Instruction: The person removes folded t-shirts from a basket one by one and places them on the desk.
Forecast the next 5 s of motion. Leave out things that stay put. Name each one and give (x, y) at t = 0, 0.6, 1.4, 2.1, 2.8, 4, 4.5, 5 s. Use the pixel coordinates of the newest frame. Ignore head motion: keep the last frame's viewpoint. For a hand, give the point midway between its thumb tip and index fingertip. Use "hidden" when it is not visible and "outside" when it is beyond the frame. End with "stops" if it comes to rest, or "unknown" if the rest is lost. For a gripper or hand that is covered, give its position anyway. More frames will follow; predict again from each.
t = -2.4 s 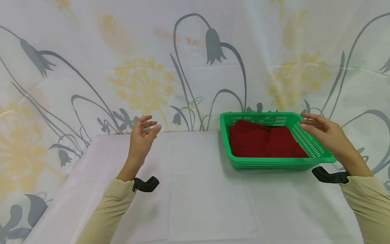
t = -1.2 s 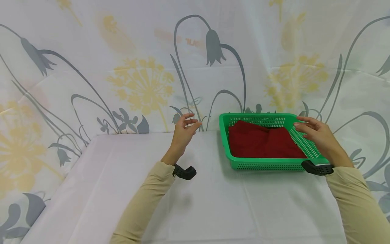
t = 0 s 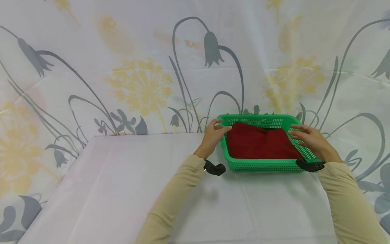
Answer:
left hand: (229, 123) (240, 122) (243, 127) (242, 133) (245, 135) (249, 138) (249, 137) (250, 135)
right hand: (288, 128) (286, 130) (285, 133) (287, 138) (287, 139) (282, 140) (280, 138) (282, 136)

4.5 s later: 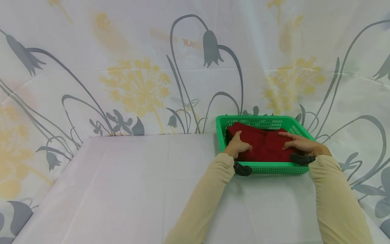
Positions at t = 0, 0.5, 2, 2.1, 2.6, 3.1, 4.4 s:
folded red t-shirt: (263, 145) (265, 144) (269, 140) (269, 139) (269, 135) (269, 132) (258, 130)
left hand: (248, 139) (249, 136) (247, 129) (247, 128) (246, 124) (245, 121) (230, 118)
right hand: (280, 139) (282, 138) (288, 130) (288, 129) (290, 125) (291, 122) (281, 119)

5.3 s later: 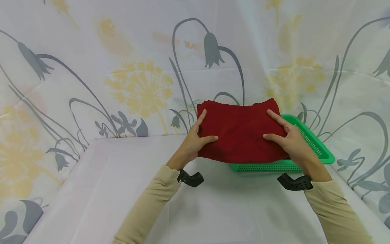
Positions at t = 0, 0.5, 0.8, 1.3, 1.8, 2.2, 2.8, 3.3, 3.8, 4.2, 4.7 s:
folded red t-shirt: (241, 132) (227, 138) (218, 140) (204, 144) (191, 148) (182, 148) (169, 152) (163, 152) (161, 153) (162, 156) (163, 158)
left hand: (214, 123) (199, 128) (191, 131) (177, 136) (165, 140) (156, 140) (145, 143) (142, 143) (142, 144) (143, 147) (143, 152)
right hand: (266, 122) (253, 125) (244, 129) (229, 135) (216, 138) (207, 139) (193, 143) (187, 145) (184, 146) (185, 149) (186, 152)

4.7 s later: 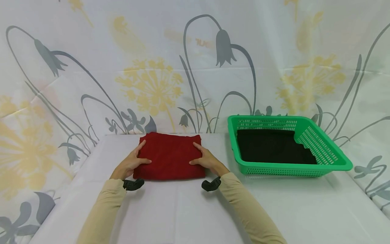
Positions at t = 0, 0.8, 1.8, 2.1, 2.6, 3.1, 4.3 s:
left hand: (151, 150) (149, 157) (147, 161) (151, 158) (164, 153) (179, 146) (224, 123)
right hand: (193, 151) (196, 156) (201, 158) (204, 157) (216, 151) (237, 144) (295, 123)

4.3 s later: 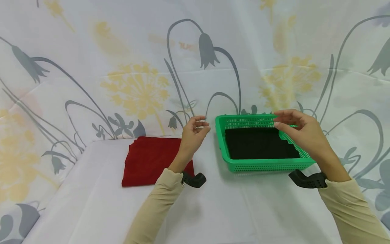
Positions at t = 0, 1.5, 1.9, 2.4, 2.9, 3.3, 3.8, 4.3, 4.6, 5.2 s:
left hand: (210, 122) (236, 121) (239, 122) (243, 123) (240, 128) (240, 131) (239, 134) (239, 135) (240, 136) (242, 137)
right hand: (275, 120) (286, 117) (283, 119) (280, 123) (282, 129) (283, 133) (282, 137) (283, 140) stops

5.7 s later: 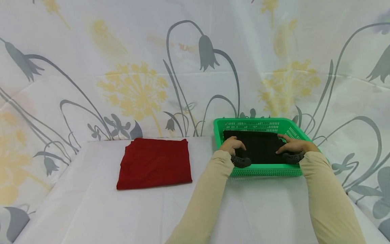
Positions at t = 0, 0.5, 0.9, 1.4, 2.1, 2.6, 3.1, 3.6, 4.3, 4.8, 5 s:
folded black t-shirt: (259, 147) (261, 147) (264, 143) (266, 136) (259, 134) (249, 140) (234, 146) (216, 153) (188, 166) (173, 176) (168, 179)
left hand: (243, 141) (244, 137) (247, 131) (245, 125) (232, 122) (219, 127) (203, 135) (184, 142) (156, 158) (142, 169) (137, 172)
right hand: (278, 143) (275, 137) (280, 129) (285, 121) (287, 121) (282, 128) (267, 136) (247, 144) (220, 157) (204, 166) (198, 169)

